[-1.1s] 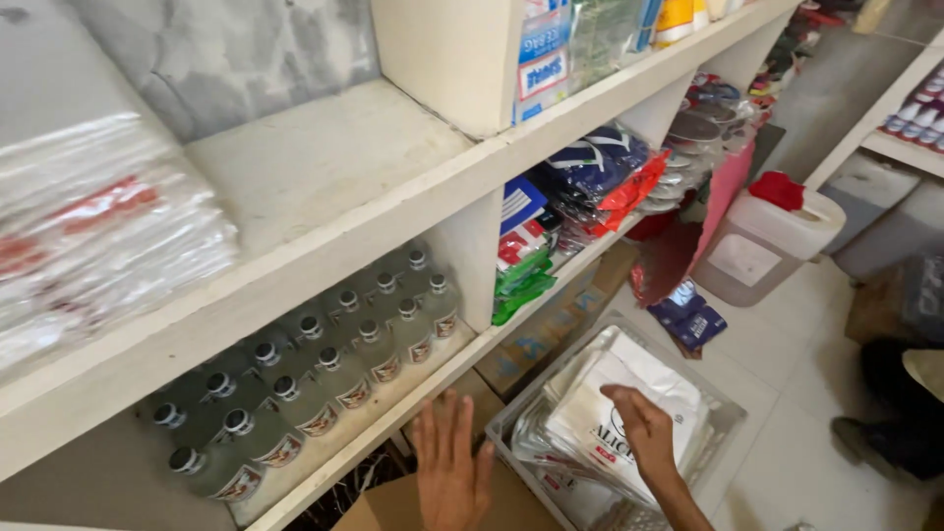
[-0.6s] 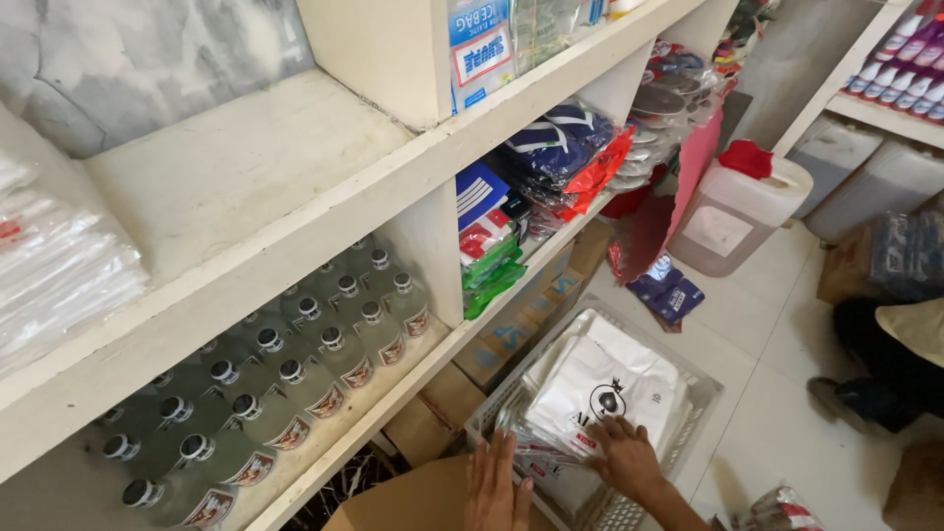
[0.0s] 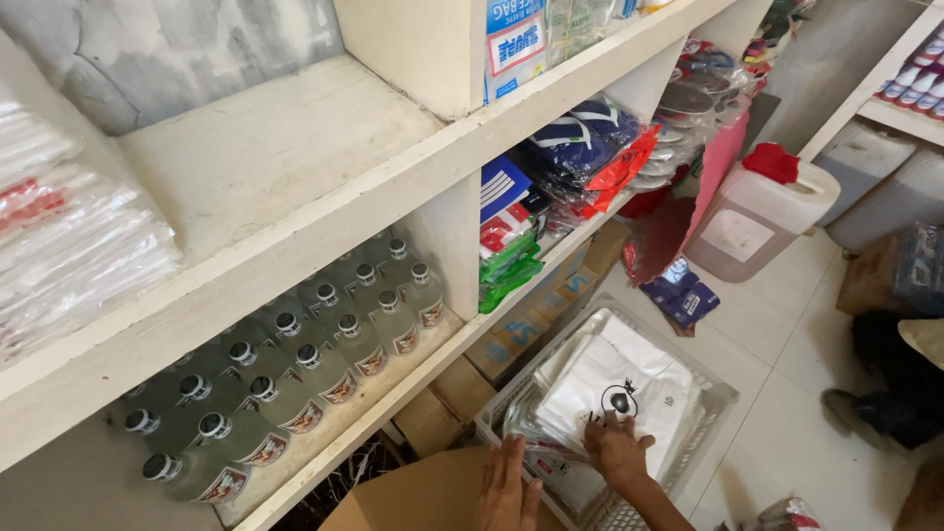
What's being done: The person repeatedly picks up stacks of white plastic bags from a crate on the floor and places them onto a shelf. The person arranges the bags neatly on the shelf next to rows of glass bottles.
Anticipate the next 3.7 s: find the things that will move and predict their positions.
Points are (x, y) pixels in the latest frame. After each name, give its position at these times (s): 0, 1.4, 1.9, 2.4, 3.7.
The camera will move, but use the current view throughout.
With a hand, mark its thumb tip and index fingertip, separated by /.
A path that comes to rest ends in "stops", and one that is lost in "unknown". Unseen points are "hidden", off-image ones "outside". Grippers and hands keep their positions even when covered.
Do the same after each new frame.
pack of white ALICE plastic bags: (618, 397) (601, 454) (587, 472) (519, 454) (468, 480)
left hand: (536, 482)/(516, 438) (557, 497)/(566, 458) (523, 507)/(532, 478) (466, 455)/(472, 439) (406, 488)/(401, 460)

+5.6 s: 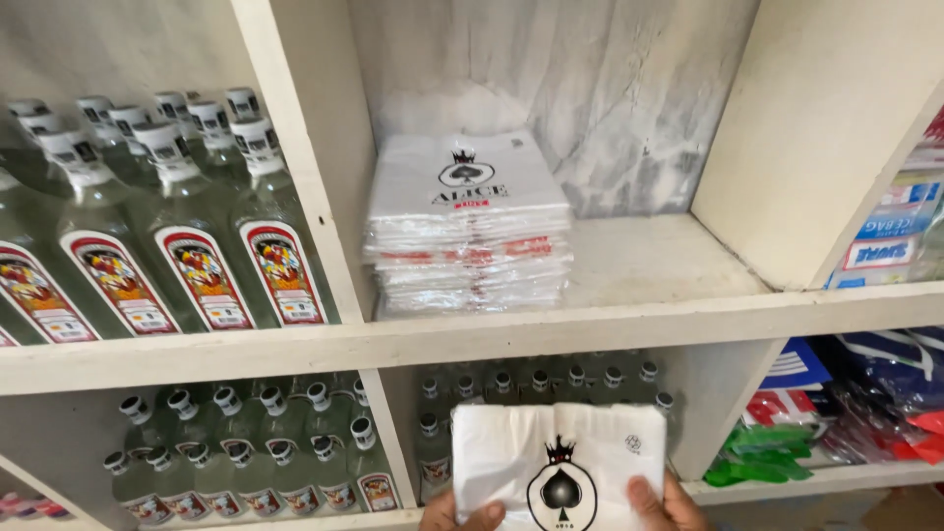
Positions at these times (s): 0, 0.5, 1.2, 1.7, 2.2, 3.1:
pack of white ALICE plastic bags: (559, 493) (530, 316) (467, 153) (466, 169) (462, 172) (460, 178)
left hand: outside/(493, 495) (446, 313)/(435, 278) (401, 144)/(410, 106) (411, 177)/(408, 161) (419, 165)/(428, 153) outside/(343, 490)
right hand: (634, 481)/(626, 448) (627, 288)/(607, 272) (528, 130)/(521, 124) (533, 161)/(523, 156) (479, 166)/(480, 147) (542, 497)/(536, 470)

